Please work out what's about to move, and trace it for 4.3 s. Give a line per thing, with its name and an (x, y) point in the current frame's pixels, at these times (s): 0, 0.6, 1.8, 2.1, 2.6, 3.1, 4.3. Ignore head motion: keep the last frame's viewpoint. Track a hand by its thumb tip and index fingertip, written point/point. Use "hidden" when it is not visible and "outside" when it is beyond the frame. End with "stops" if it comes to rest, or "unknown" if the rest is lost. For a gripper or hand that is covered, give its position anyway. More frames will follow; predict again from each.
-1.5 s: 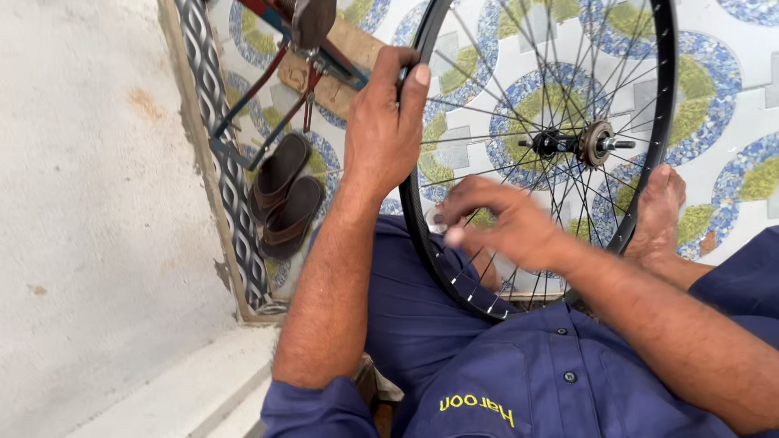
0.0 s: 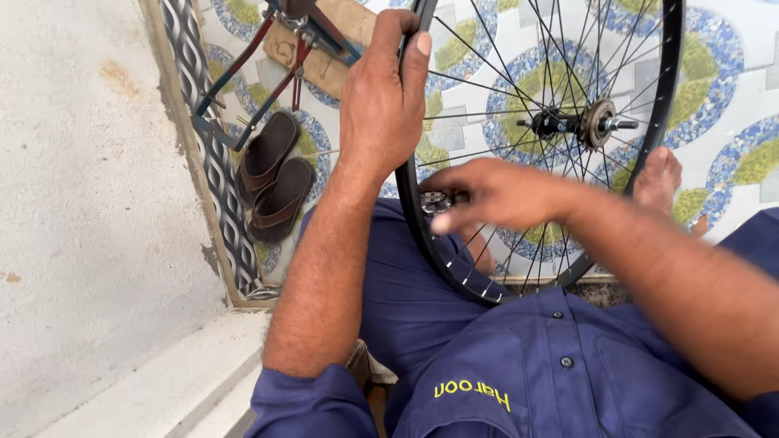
right hand: (445, 229)/(429, 196) (432, 210)/(430, 171) (447, 222)/(447, 200) (450, 219)/(434, 190) (446, 222)/(447, 203) (425, 211)/(417, 183) (444, 219)/(424, 182)

